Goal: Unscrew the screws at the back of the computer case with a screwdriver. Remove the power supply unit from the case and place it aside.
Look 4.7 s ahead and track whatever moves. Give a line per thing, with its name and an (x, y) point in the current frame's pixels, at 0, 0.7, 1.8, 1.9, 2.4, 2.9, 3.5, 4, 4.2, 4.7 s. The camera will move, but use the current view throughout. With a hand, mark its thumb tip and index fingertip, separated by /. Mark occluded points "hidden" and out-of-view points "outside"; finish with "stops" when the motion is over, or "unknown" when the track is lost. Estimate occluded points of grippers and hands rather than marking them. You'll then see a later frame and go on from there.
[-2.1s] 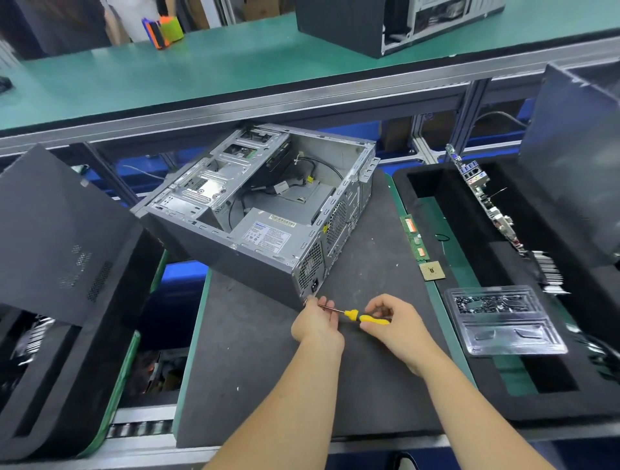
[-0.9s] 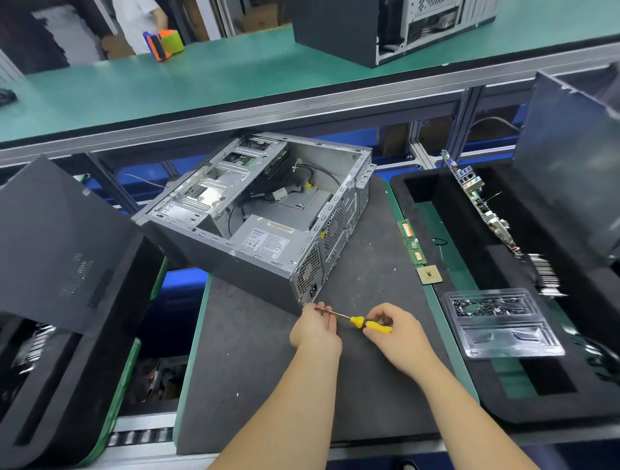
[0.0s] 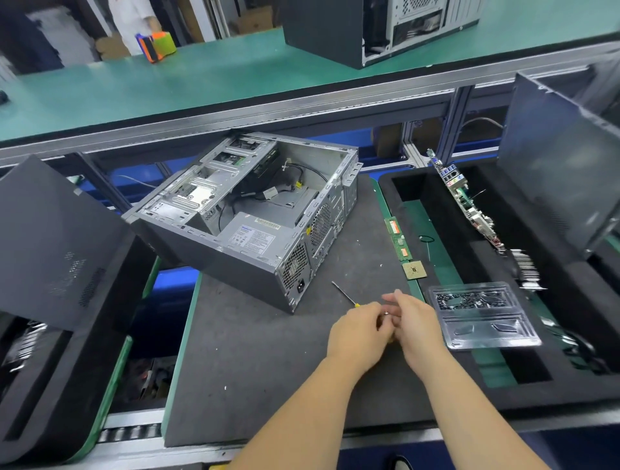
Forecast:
yellow and black screwdriver: (360, 308) (382, 316) (382, 316) (382, 316) (382, 316) (382, 316) (382, 316) (382, 316) (382, 316) hidden
gray power supply unit with cables: (262, 244) (262, 244) (283, 258) (284, 256) (284, 267) (281, 264) (278, 264) (273, 261) (275, 261) (282, 264)
open metal computer case: (252, 213) (252, 213) (252, 222) (253, 221) (252, 223) (252, 223) (252, 228) stops
left hand: (385, 315)/(381, 322) (359, 233)/(367, 241) (269, 230)/(266, 237) (261, 227)/(259, 236) (265, 227)/(261, 248) (269, 222)/(261, 227) (271, 227)/(265, 240) (256, 224)/(256, 233) (263, 227)/(259, 247) (276, 228)/(279, 229)
right hand: (396, 296)/(382, 302) (449, 289)/(443, 285) (347, 258)/(334, 238) (321, 254)/(295, 229) (314, 300)/(272, 240) (304, 289)/(280, 237) (320, 271)/(279, 241) (283, 277)/(286, 246) (280, 274)/(282, 239) (276, 222)/(283, 223)

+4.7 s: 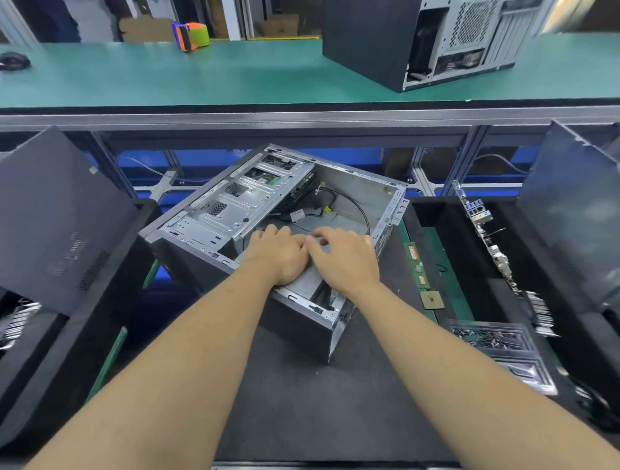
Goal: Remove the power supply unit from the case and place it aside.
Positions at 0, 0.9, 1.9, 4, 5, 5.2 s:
gray power supply unit with cables: (305, 278) (306, 276) (307, 268) (341, 244) (374, 228) (410, 262)
left hand: (304, 240)/(303, 241) (299, 241)/(298, 244) (286, 222)/(284, 210) (287, 235)/(287, 237) (286, 243)/(288, 255) (286, 246)/(285, 260)
right hand: (309, 235)/(311, 236) (299, 261)/(310, 239) (281, 235)/(294, 241) (298, 235)/(302, 192) (350, 226)/(321, 179) (379, 260)/(350, 215)

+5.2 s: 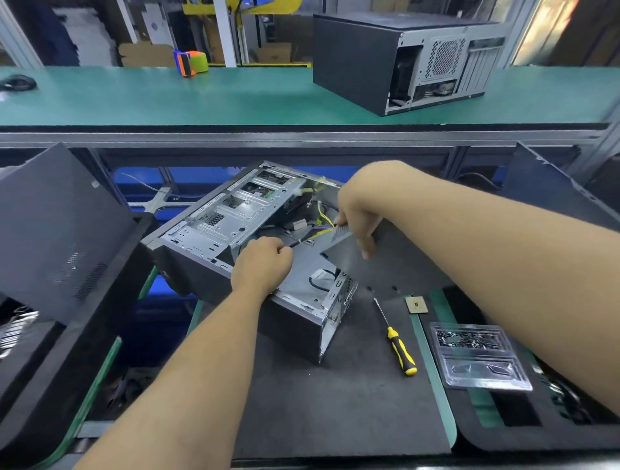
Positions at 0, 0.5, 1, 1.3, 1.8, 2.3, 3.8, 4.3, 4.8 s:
gray power supply unit with cables: (387, 260) (397, 294) (399, 310) (394, 301) (379, 279) (386, 277) (459, 244) (457, 254) (457, 262)
left hand: (280, 253)/(279, 266) (264, 241)/(272, 253) (249, 233)/(261, 241) (243, 259)/(249, 264) (257, 268)/(266, 255) (290, 281)/(282, 283) (439, 192)/(417, 204) (459, 214)/(420, 220) (451, 225)/(421, 228)
right hand: (363, 262)/(338, 223) (380, 308)/(351, 253) (379, 321)/(356, 267) (377, 308)/(357, 262) (366, 284)/(354, 253) (369, 276)/(352, 236) (432, 225)/(459, 184) (435, 238)/(463, 208) (447, 244)/(464, 215)

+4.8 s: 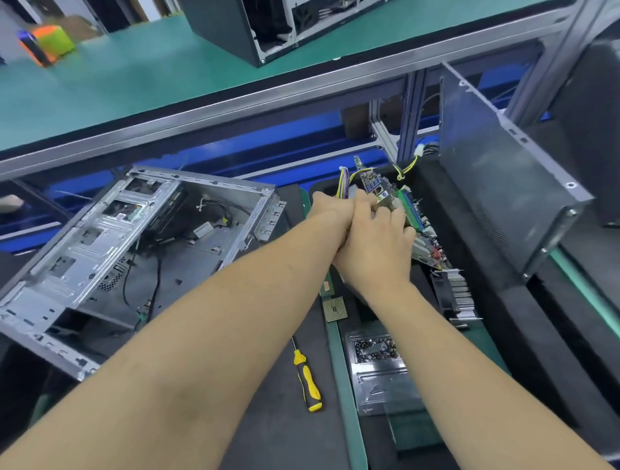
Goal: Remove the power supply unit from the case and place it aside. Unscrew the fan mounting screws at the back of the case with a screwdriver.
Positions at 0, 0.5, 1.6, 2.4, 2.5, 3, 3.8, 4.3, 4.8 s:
yellow and black screwdriver: (302, 366) (302, 366) (302, 366) (302, 366) (302, 366) (302, 366) (279, 307) (270, 319) (264, 322)
gray power supply unit with cables: (368, 252) (365, 254) (372, 252) (360, 239) stops
open metal computer case: (147, 271) (147, 271) (147, 271) (147, 271) (147, 271) (150, 275) (145, 284) (134, 290) (133, 294)
green motherboard: (415, 223) (406, 214) (408, 206) (398, 209) (401, 212) (399, 225) stops
left hand: (362, 201)/(334, 207) (380, 200)/(342, 202) (387, 222)/(347, 214) (329, 210)/(334, 216) (322, 208)/(332, 215) (266, 242)/(280, 202) (231, 293)/(219, 272) (223, 300)/(210, 298) (225, 298)/(211, 296)
right hand: (342, 239)/(362, 193) (381, 228)/(394, 221) (397, 178)/(400, 188) (382, 204)/(388, 197) (387, 216)/(388, 203) (299, 287)/(300, 286) (285, 307)/(278, 307) (270, 308)/(273, 321) (264, 307)/(272, 323)

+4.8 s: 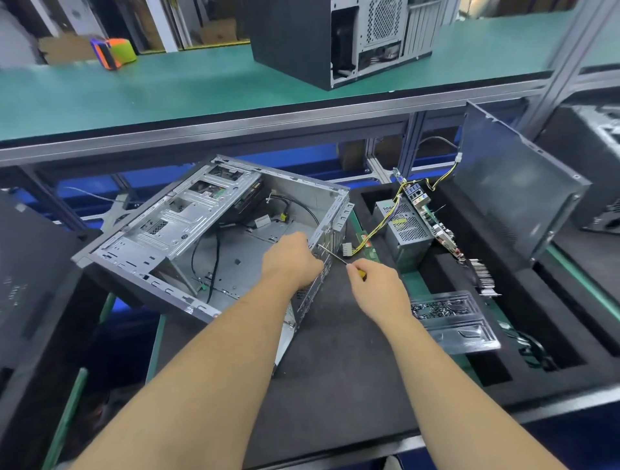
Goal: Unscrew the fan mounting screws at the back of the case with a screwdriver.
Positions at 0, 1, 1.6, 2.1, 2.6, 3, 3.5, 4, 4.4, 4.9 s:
yellow and black screwdriver: (358, 271) (371, 266) (379, 249) (377, 254) (375, 254) (378, 253) (376, 255) (373, 261) (378, 255) (376, 256)
right hand: (352, 264)/(354, 280) (374, 266)/(379, 257) (385, 244)/(382, 246) (384, 248)/(379, 252) (392, 240)/(386, 261) (383, 252)/(382, 247) (390, 247)/(383, 255) (399, 243)/(382, 257) (384, 257)/(382, 254) (389, 247)/(384, 261)

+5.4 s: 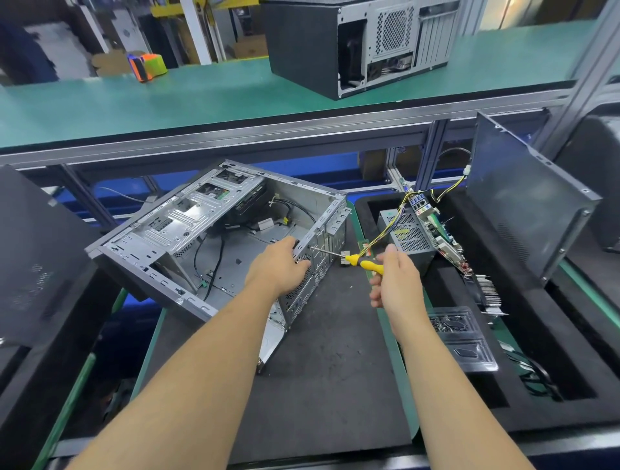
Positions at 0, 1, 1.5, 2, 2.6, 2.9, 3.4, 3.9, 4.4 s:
right hand: (386, 249)/(372, 260) (381, 253)/(375, 269) (374, 255)/(373, 245) (376, 260)/(369, 256) (380, 256)/(374, 269) (373, 255)/(377, 252) (378, 261)/(374, 263) (387, 251)/(382, 271) (388, 245)/(376, 257)

